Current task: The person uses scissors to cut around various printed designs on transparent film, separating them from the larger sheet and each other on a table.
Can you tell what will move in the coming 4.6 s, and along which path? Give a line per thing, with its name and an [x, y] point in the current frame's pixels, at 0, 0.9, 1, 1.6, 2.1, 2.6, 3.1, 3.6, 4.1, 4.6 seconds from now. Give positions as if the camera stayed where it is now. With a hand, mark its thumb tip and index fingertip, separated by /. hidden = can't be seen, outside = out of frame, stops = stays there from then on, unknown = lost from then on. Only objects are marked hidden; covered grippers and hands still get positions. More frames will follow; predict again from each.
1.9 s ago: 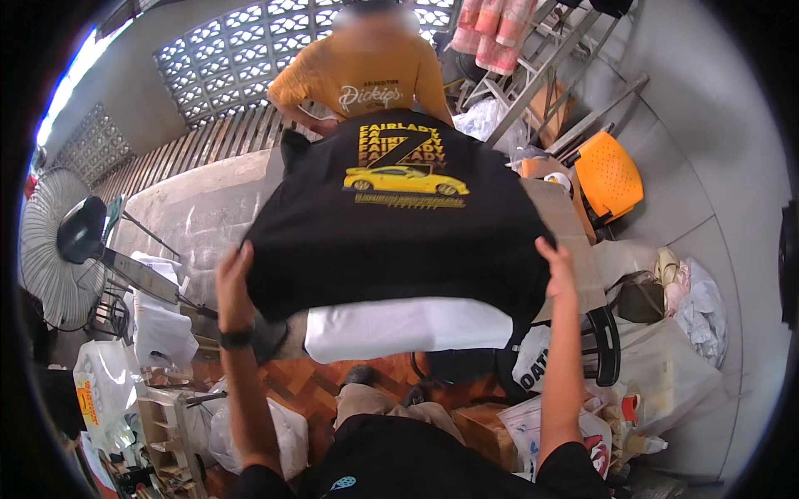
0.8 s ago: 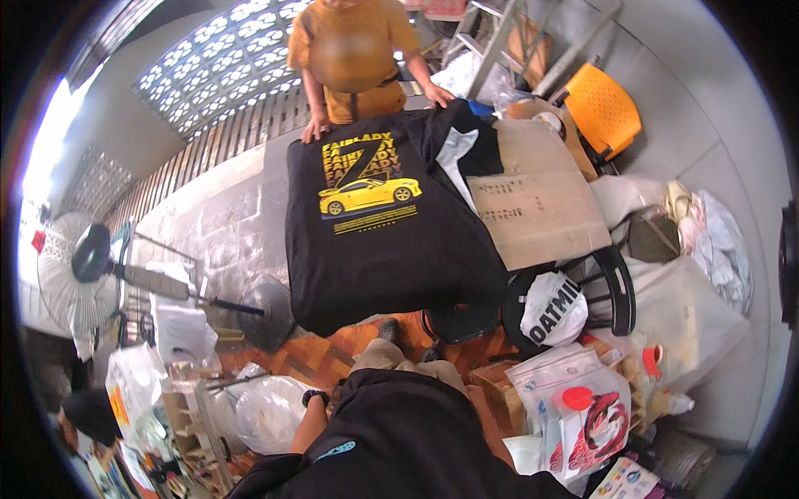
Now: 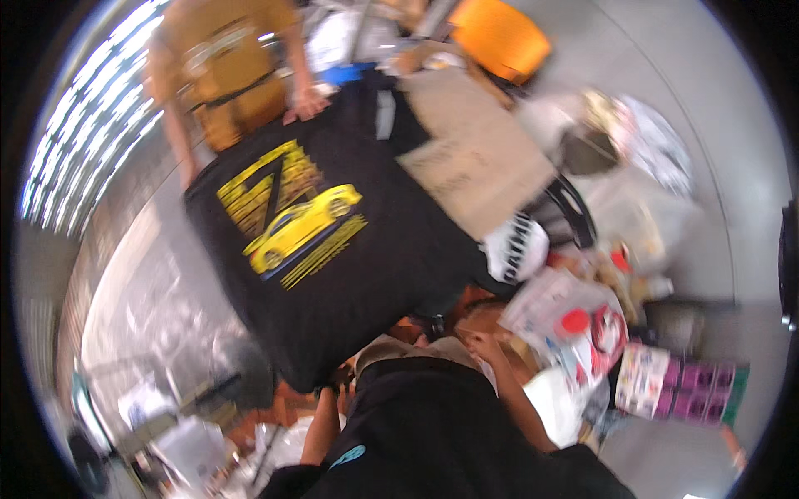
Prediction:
stack of blank translucent film sheets: [556, 402] [556, 402] [556, 402] [556, 402] [556, 402] [556, 402] [556, 402] [556, 402] [561, 429] [559, 431]
left hand: [348, 365]/[347, 364] [375, 337]/[370, 336] [378, 338]/[373, 336] [383, 350]/[376, 348] [341, 360]/[336, 356] [365, 350]/[361, 349] [377, 325]/[376, 324] [503, 355]/[497, 349] [516, 381]/[515, 376] [536, 394]/[531, 387]
right hand: [464, 336]/[464, 340] [598, 348]/[600, 347] [599, 355]/[602, 355] [598, 356]/[599, 366] [589, 377]/[596, 381] [581, 384]/[577, 387] [546, 410]/[549, 428] [543, 451]/[545, 468] [538, 438]/[543, 455] [530, 430]/[534, 450]

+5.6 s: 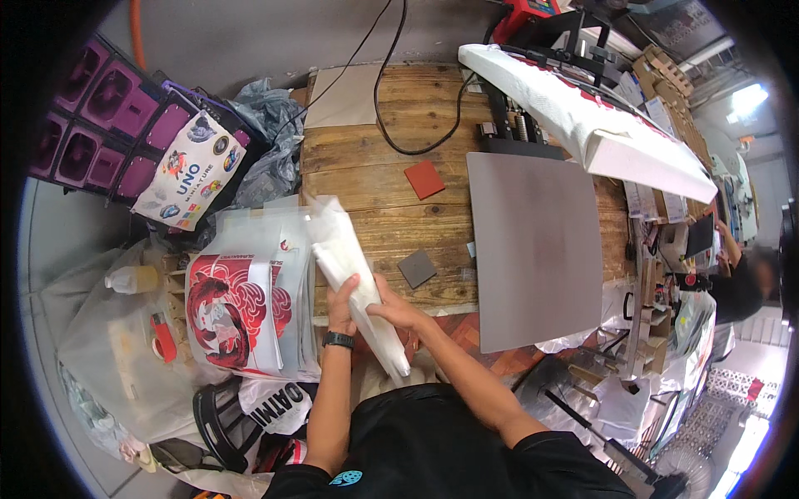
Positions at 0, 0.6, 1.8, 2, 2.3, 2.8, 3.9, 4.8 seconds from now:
stack of blank translucent film sheets: [356, 284] [428, 276] [552, 302] [544, 316] [580, 309] hidden hidden hidden
black-handled scissors: hidden hidden [627, 240] [627, 240] [627, 240] hidden [421, 438] [326, 242]
translucent plastic trash bag: hidden [623, 351] [561, 307] [576, 314] [569, 312] [569, 312] hidden hidden
left hand: [353, 277]/[351, 266] [411, 325]/[427, 299] [540, 318]/[530, 321] [557, 348]/[548, 349] [554, 348]/[549, 345] [560, 374]/[553, 371] [442, 449]/[438, 445] [265, 350]/[252, 338]
right hand: [359, 309]/[362, 277] [443, 374]/[470, 312] [556, 291]/[551, 295] [536, 286]/[545, 291] [585, 334]/[589, 329] [608, 245]/[612, 240] [417, 438]/[411, 421] [320, 249]/[325, 244]

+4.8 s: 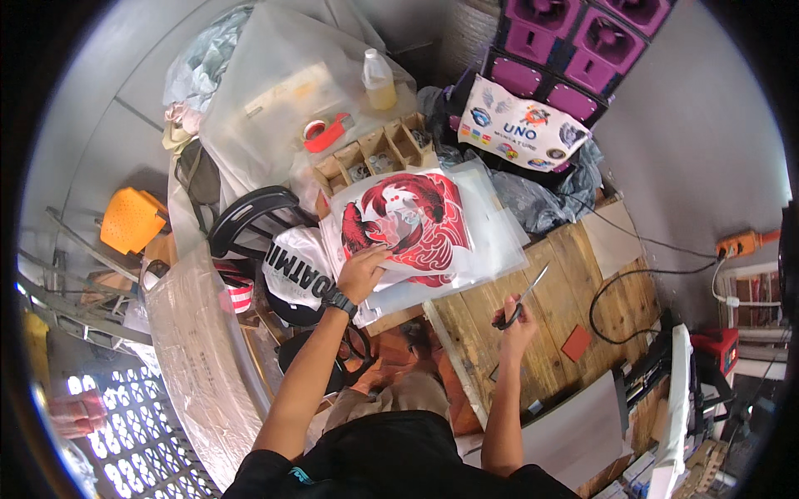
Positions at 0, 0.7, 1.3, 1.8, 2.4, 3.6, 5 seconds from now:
black-handled scissors: [519, 301] [514, 310] [509, 317] hidden hidden hidden hidden
large red koi print film: [402, 222] [185, 409] [264, 454] [265, 459] [278, 475] [280, 480] [265, 475]
folded white T-shirt: hidden [413, 227] [408, 226] [177, 318] [162, 334] stops
plastic-wrapped cardboard board: [206, 368] [206, 368] [206, 368] [206, 368] [236, 403] [234, 390] [271, 397]
left hand: [382, 268]/[389, 250] [188, 456]/[189, 452] [265, 486]/[266, 483] [275, 492]/[273, 487] outside outside outside
right hand: [512, 298]/[511, 296] [496, 263]/[506, 259] [450, 208]/[460, 196] [173, 301]/[179, 274] [220, 285]/[228, 268] [203, 296]/[217, 286] [344, 384]/[342, 371]

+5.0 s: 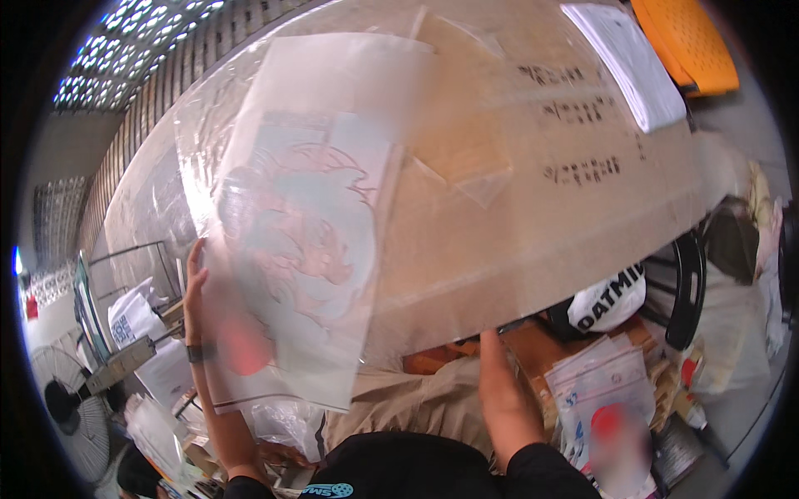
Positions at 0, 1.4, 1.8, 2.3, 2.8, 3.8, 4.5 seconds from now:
large red koi print film: [300, 231] [291, 163] [309, 147] [146, 120] [353, 279] [336, 258] [345, 238]
small koi logo film: hidden hidden hidden [156, 94] [276, 157] [348, 199] [293, 127]
folded white T-shirt: [624, 65] [624, 65] [632, 47] [623, 46] stops
plastic-wrapped cardboard board: [437, 187] [428, 138] stops
left hand: [204, 269]/[198, 239] [188, 189]/[187, 182] [205, 187]/[197, 179] [224, 299]/[208, 326] [330, 323]/[331, 315] [355, 187]/[351, 162] [307, 117]/[315, 100]
right hand: [454, 307]/[467, 297] [645, 278]/[651, 273] [612, 76]/[627, 64] [670, 165]/[678, 150] [483, 411]/[504, 384] [510, 390]/[512, 388] [593, 431]/[587, 434]

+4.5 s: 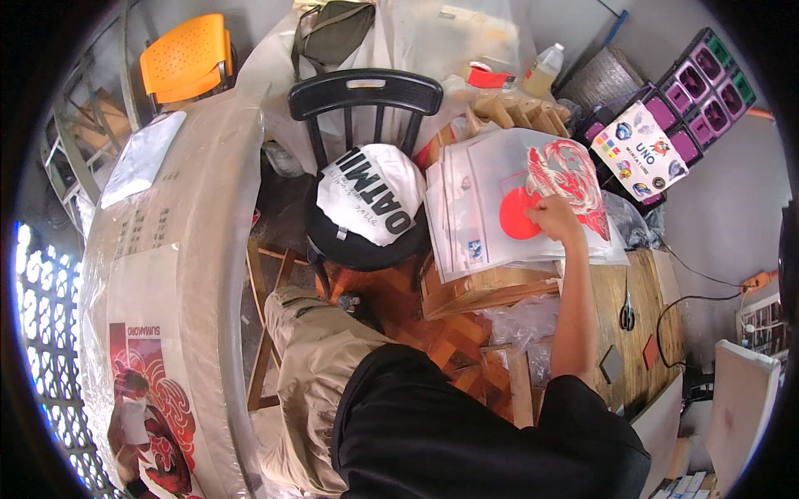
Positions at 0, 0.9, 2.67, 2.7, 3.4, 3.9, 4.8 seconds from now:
black-handled scissors: [627, 306] hidden [113, 307] [115, 303] [142, 315] [190, 359] [184, 405]
small koi logo film: [134, 422] [123, 369] [104, 380] [104, 374] [114, 385] [86, 424] [101, 467]
left hand: [127, 410]/[126, 400] [124, 391]/[121, 386] [101, 401]/[88, 383] [101, 401]/[86, 380] [139, 417]/[104, 420] [113, 435]/[86, 443] unknown
right hand: [530, 212]/[537, 220] [595, 243]/[597, 249] [113, 362]/[116, 359] [114, 358]/[117, 356] [129, 352]/[134, 358] [205, 406]/[173, 379] [193, 475]/[169, 451]

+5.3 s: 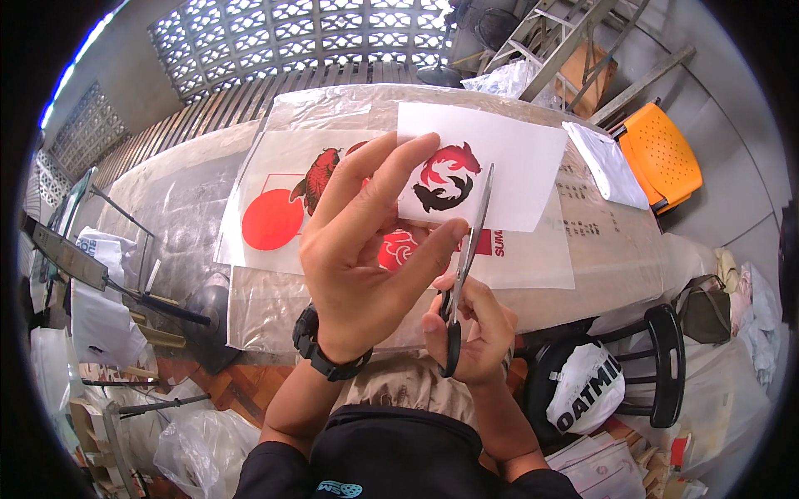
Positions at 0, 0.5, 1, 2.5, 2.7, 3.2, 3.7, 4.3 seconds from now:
black-handled scissors: [462, 274] [477, 277] [508, 302] [608, 276] [615, 246] [625, 304] [554, 304] [560, 305]
small koi logo film: [459, 172] [488, 180] [547, 223] [574, 236] [564, 265] [568, 219] [581, 216] [591, 224]
left hand: [451, 226]/[431, 135] [476, 233]/[462, 146] [526, 262]/[538, 191] [566, 266]/[579, 225] [536, 282]/[572, 252] [571, 241]/[571, 222] [580, 235]/[580, 229] [594, 245]/[591, 235]
right hand: [420, 313]/[443, 278] [436, 312]/[460, 283] [471, 327]/[496, 306] [588, 274]/[588, 271] [589, 258]/[601, 240] [581, 334]/[591, 292] [511, 327]/[532, 306] [517, 326]/[538, 307]

